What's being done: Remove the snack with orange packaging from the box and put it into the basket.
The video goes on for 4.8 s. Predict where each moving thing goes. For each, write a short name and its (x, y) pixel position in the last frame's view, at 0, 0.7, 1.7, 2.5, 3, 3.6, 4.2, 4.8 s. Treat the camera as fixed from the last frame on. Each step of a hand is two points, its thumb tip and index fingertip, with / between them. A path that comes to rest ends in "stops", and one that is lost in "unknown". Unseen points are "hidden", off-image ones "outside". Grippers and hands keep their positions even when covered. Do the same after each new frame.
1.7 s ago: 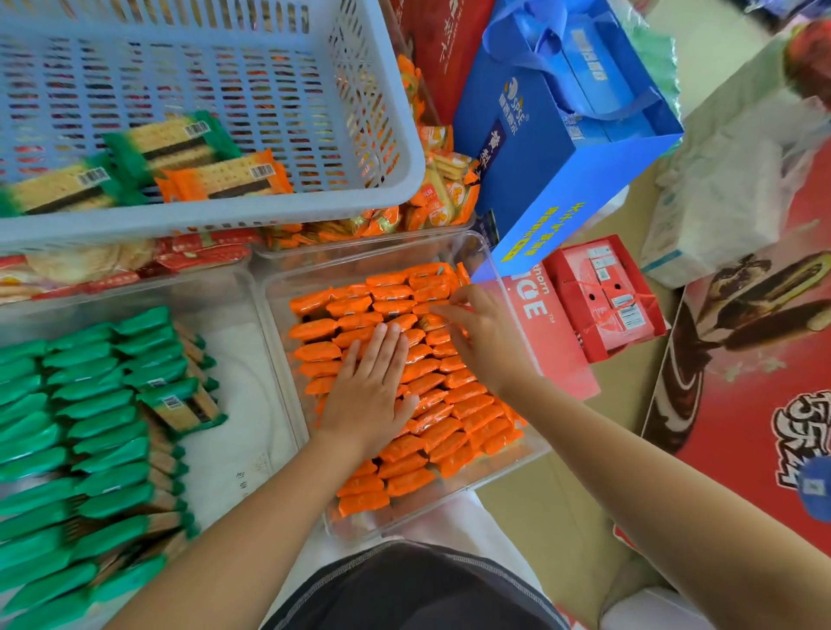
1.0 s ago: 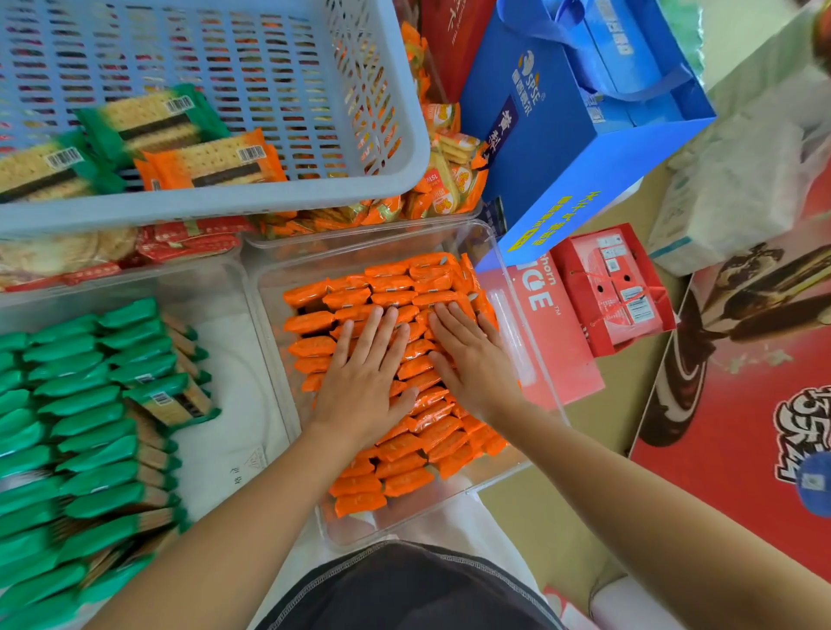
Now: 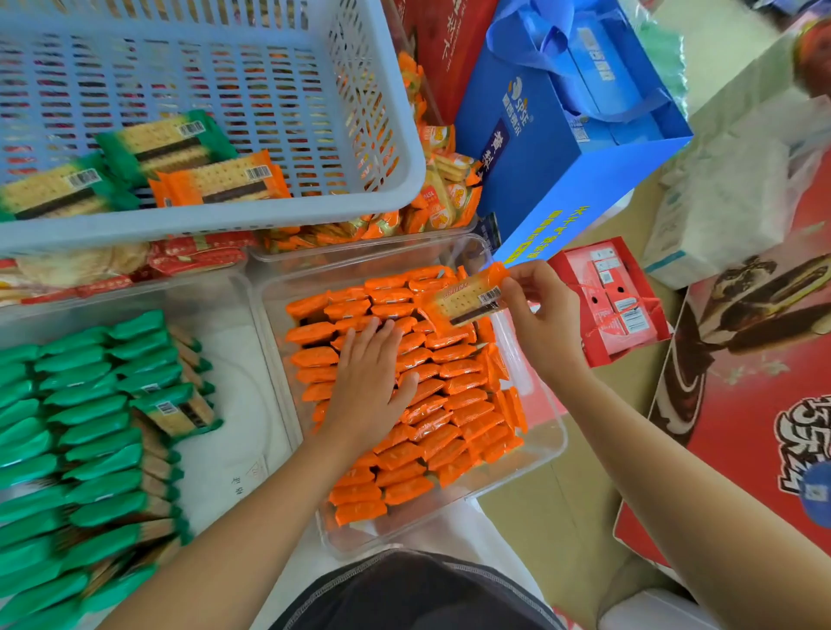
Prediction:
orange cracker packet: (464, 300) (468, 361) (458, 372) (456, 359) (448, 293) (436, 305) hidden hidden
left hand: (418, 366)/(400, 321) (428, 358)/(434, 345) (421, 353)/(410, 399) (435, 381)/(431, 344) (411, 382)/(393, 332) (411, 381)/(394, 328) (414, 379)/(397, 318) (414, 377)/(400, 316)
right hand: (509, 281)/(503, 286) (510, 337)/(495, 348) (498, 372)/(494, 369) (491, 344)/(478, 344) (477, 288)/(462, 275) (447, 313)/(436, 298) (427, 323)/(422, 306) (434, 293)/(431, 294)

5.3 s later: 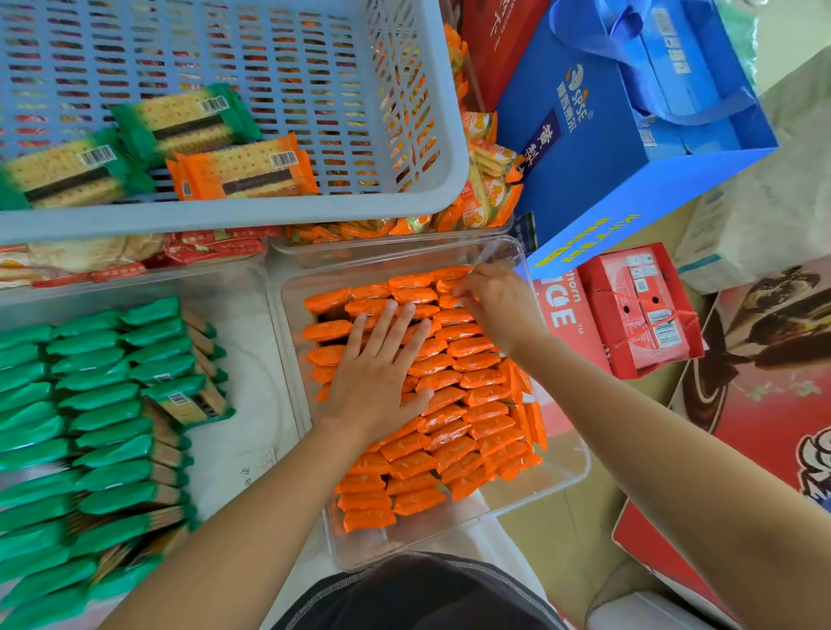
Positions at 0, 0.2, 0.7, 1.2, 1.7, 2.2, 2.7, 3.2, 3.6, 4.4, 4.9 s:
orange cracker packet: (457, 300) (456, 301) (459, 294) (496, 323) (479, 354) (463, 357) (458, 375) (471, 367) (486, 281) (457, 297) hidden
left hand: (432, 386)/(424, 319) (432, 385)/(424, 319) (432, 385)/(423, 320) (442, 327)/(442, 325) (435, 376)/(429, 352) (433, 384)/(430, 329) (417, 354)/(442, 373) (441, 383)/(449, 353) (427, 369)/(420, 308) (426, 374)/(415, 320) (438, 358)/(426, 301)
right hand: (465, 300)/(460, 294) (465, 299)/(464, 298) (474, 285)/(473, 287) (538, 308)/(538, 320) (525, 332)/(513, 345) (511, 356)/(508, 334) (510, 368)/(500, 363) (531, 335)/(507, 343) (518, 283)/(516, 255) (468, 304)/(462, 285) (449, 317)/(443, 300)

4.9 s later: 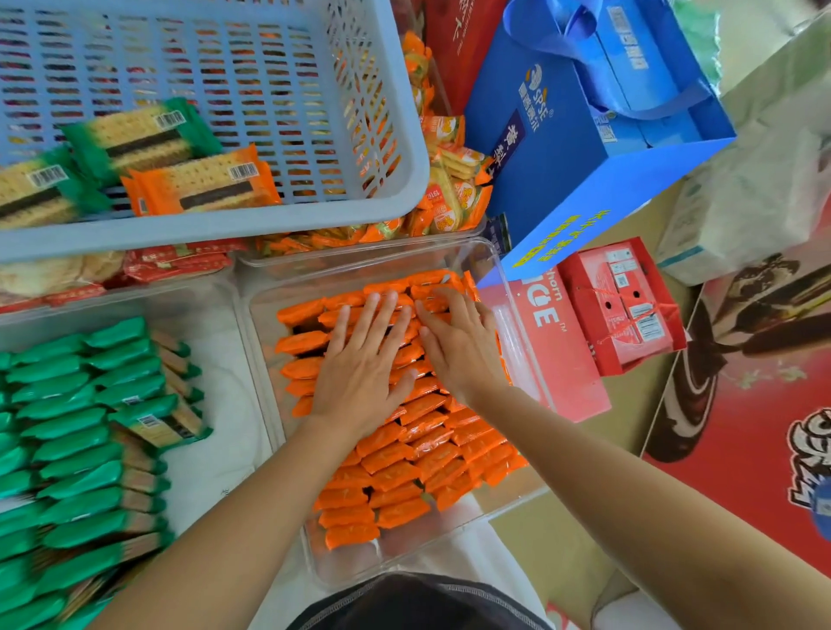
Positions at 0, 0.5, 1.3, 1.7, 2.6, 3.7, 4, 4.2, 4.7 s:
orange cracker packet: hidden (431, 292) (436, 285) (455, 319) (438, 362) (439, 365) (456, 328) (462, 277) (441, 270)
left hand: (417, 365)/(402, 307) (417, 364)/(401, 313) (417, 361)/(405, 306) (417, 319)/(423, 314) (414, 382)/(403, 335) (413, 392)/(409, 344) (408, 373)/(398, 315) (409, 365)/(404, 304) (407, 367)/(396, 316)
right hand: (425, 323)/(420, 306) (433, 296)/(433, 292) (471, 282)/(469, 281) (497, 303)/(497, 306) (493, 364)/(476, 338) (485, 345)/(463, 343) (485, 327)/(487, 318) (491, 280)/(493, 268) (469, 264)/(465, 247)

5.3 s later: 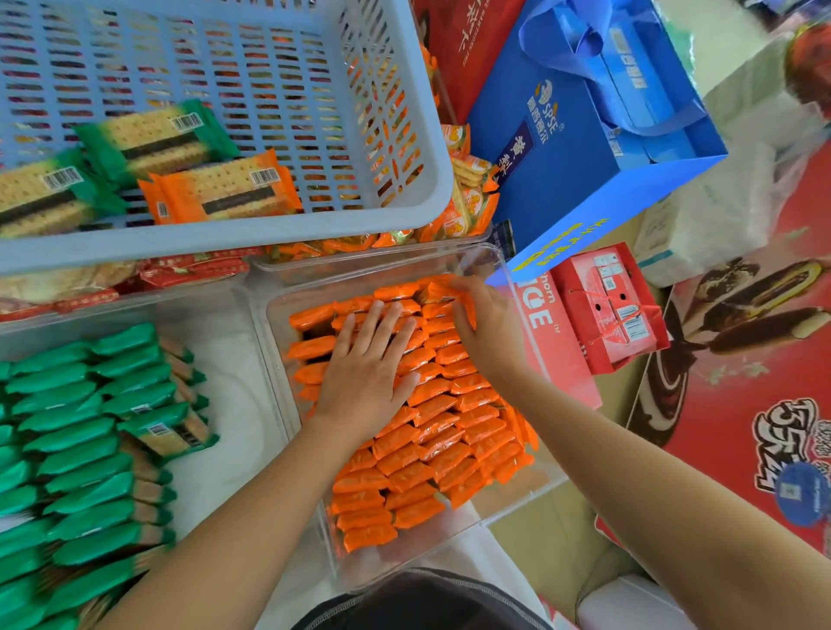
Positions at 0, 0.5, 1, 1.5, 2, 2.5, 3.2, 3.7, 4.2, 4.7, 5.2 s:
orange cracker packet: (436, 284) (436, 284) (430, 285) (434, 287) (455, 275) (480, 311) (460, 359) (459, 360) (450, 371) (451, 355) (467, 310)
left hand: (420, 366)/(407, 315) (426, 353)/(417, 302) (424, 353)/(416, 301) (426, 356)/(423, 296) (428, 352)/(416, 303) (434, 317)/(435, 318) (416, 362)/(414, 334) (423, 384)/(415, 333) (408, 354)/(406, 364) (425, 387)/(423, 356) (420, 352)/(409, 299)
right hand: (458, 301)/(453, 286) (452, 301)/(443, 287) (446, 289)/(444, 279) (449, 283)/(448, 284) (499, 276)/(493, 274) (529, 315)/(520, 322) (509, 359)/(491, 359) (504, 367)/(503, 332) (504, 361)/(489, 394) (497, 351)/(480, 335) (495, 318)/(496, 300)

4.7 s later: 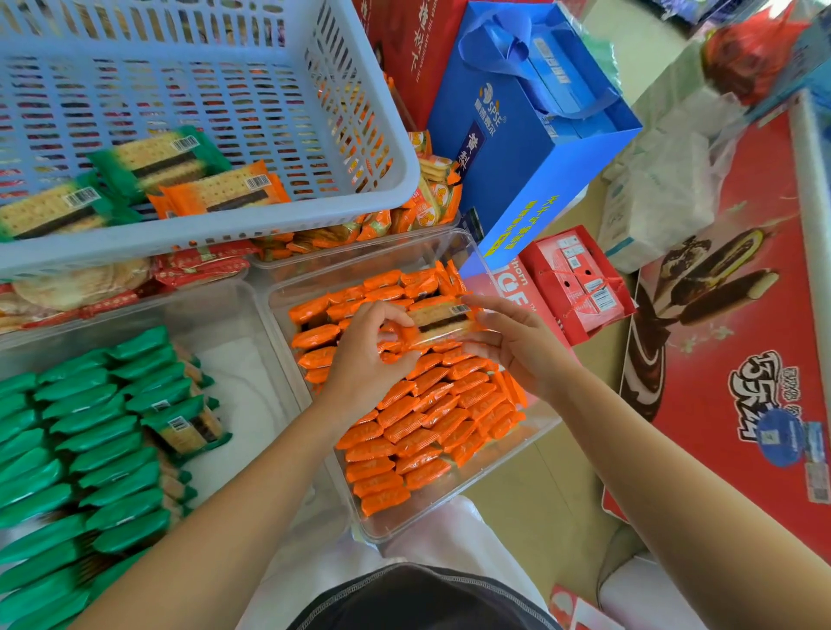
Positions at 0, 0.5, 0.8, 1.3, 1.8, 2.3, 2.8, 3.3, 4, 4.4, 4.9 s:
orange cracker packet: (438, 321) (447, 284) (439, 253) (419, 264) (413, 270) stops
orange cracker packet: hidden hidden hidden hidden hidden (453, 275) (453, 275) (460, 273) (455, 272) (459, 275) (470, 274)
left hand: (418, 351)/(413, 323) (410, 325)/(395, 280) (413, 323)/(399, 275) (407, 326)/(394, 286) (407, 332)/(393, 291) (422, 326)/(414, 283) (421, 325)/(414, 286) (421, 323)/(415, 283) stops
right hand: (477, 313)/(461, 301) (471, 286)/(471, 270) (466, 259)/(457, 242) (433, 271)/(423, 257) (424, 286)/(419, 268) (464, 275)/(464, 271) (448, 285)/(455, 285) (469, 281)/(475, 284) (469, 284)/(473, 287) (481, 286)/(484, 292) (506, 285)/(507, 290)

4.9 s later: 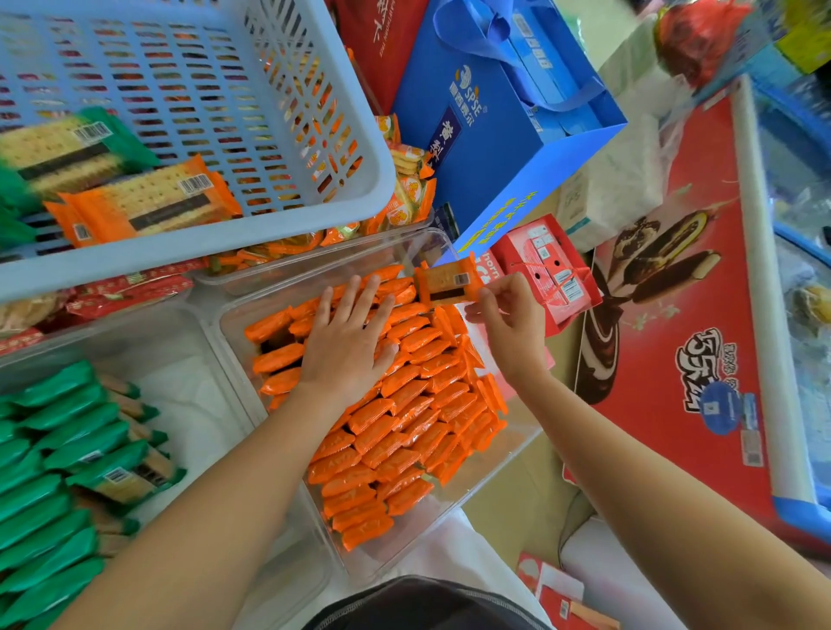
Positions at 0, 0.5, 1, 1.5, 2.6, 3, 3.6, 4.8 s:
orange cracker packet: (449, 282) (448, 306) (447, 327) (442, 334) (454, 262) (444, 278) (436, 288) (435, 271)
left hand: (400, 336)/(391, 287) (406, 306)/(407, 300) (400, 323)/(400, 297) (415, 329)/(422, 352) (408, 346)/(405, 292) stops
right hand: (488, 293)/(490, 300) (495, 304)/(494, 311) (489, 312)/(465, 321) (486, 328)/(477, 323) (469, 270)/(477, 256) (454, 287)/(464, 278) (436, 295)/(436, 274) (451, 285)/(451, 285)

